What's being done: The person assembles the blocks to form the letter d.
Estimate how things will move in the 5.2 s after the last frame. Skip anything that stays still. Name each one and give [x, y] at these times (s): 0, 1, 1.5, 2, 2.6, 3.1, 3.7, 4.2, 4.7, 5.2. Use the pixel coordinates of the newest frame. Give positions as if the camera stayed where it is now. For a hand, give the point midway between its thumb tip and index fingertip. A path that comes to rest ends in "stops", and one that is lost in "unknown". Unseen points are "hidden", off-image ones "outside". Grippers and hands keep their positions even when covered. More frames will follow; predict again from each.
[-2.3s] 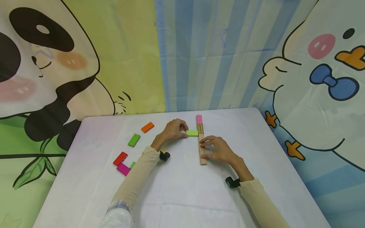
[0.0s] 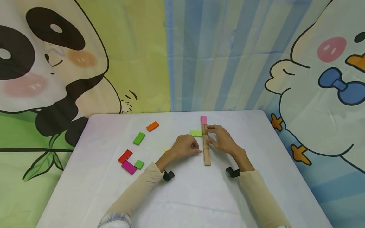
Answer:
orange rectangular block: [152, 127] [152, 127] [152, 127] [152, 127] [152, 127] [154, 126] [167, 132] [180, 148] [164, 153] [163, 144]
yellow square block: [166, 151] [166, 151] [166, 151] [166, 151] [166, 151] [166, 151] [166, 151] [166, 151] [159, 152] [151, 151]
left hand: [199, 150] [189, 146] [152, 135] [143, 131] [147, 125] [152, 127] [166, 133] [179, 149] [162, 155] [161, 146]

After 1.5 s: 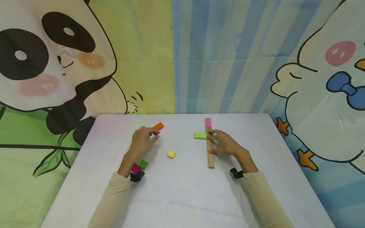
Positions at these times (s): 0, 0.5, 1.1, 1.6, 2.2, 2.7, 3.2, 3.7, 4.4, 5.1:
orange rectangular block: [158, 127] [158, 127] [158, 127] [159, 127] [172, 133] [185, 149] [168, 154] [167, 145] [178, 140] [184, 140]
yellow square block: [171, 154] [171, 154] [171, 154] [171, 154] [171, 154] [171, 154] [163, 152] [155, 151] stops
left hand: [157, 136] [148, 132] [152, 126] [157, 127] [171, 134] [183, 150] [166, 156] [165, 146] [176, 141] [183, 140]

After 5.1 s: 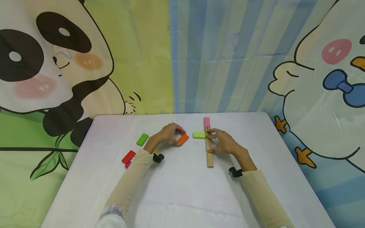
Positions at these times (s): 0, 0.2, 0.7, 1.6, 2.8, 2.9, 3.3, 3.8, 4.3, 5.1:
green rectangular block: [142, 139] [142, 139] [142, 139] [142, 139] [142, 139] [142, 139] [142, 139] [142, 139] [146, 135] [163, 137]
left hand: [181, 140] [183, 140] [185, 140] [185, 139] [167, 134] [161, 134] [141, 140] [138, 140] [143, 136] [160, 138]

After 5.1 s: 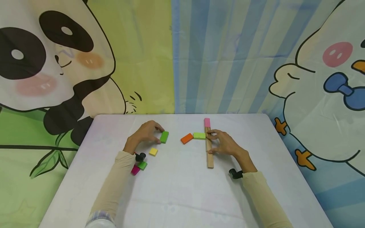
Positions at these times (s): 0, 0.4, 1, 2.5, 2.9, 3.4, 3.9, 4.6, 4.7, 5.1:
green rectangular block: [164, 137] [169, 141] [172, 145] [177, 147] stops
left hand: [161, 138] [165, 141] [169, 146] [174, 148] [174, 148] [175, 148] [174, 147] [138, 148] [132, 150] [127, 156]

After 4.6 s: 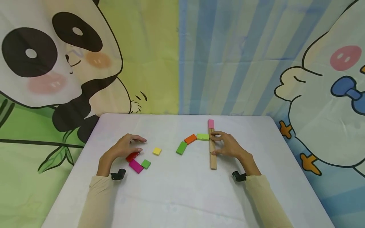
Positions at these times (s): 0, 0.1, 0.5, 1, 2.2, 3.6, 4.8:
red rectangular block: [132, 156] [132, 156] [133, 155] [133, 147] [162, 144] [174, 162] [179, 162]
left hand: [142, 147] [136, 149] [131, 155] [129, 149] [159, 146] [170, 164] [175, 164]

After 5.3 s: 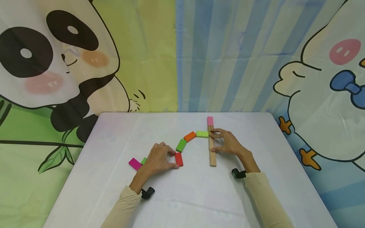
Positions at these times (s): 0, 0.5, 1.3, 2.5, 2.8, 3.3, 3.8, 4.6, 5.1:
magenta rectangular block: [135, 164] [135, 164] [135, 164] [135, 164] [136, 164] [134, 166] [140, 170] [177, 173] [185, 175]
left hand: [175, 161] [176, 161] [177, 161] [138, 161] [136, 165] [130, 169] [134, 172] [173, 177] [182, 179]

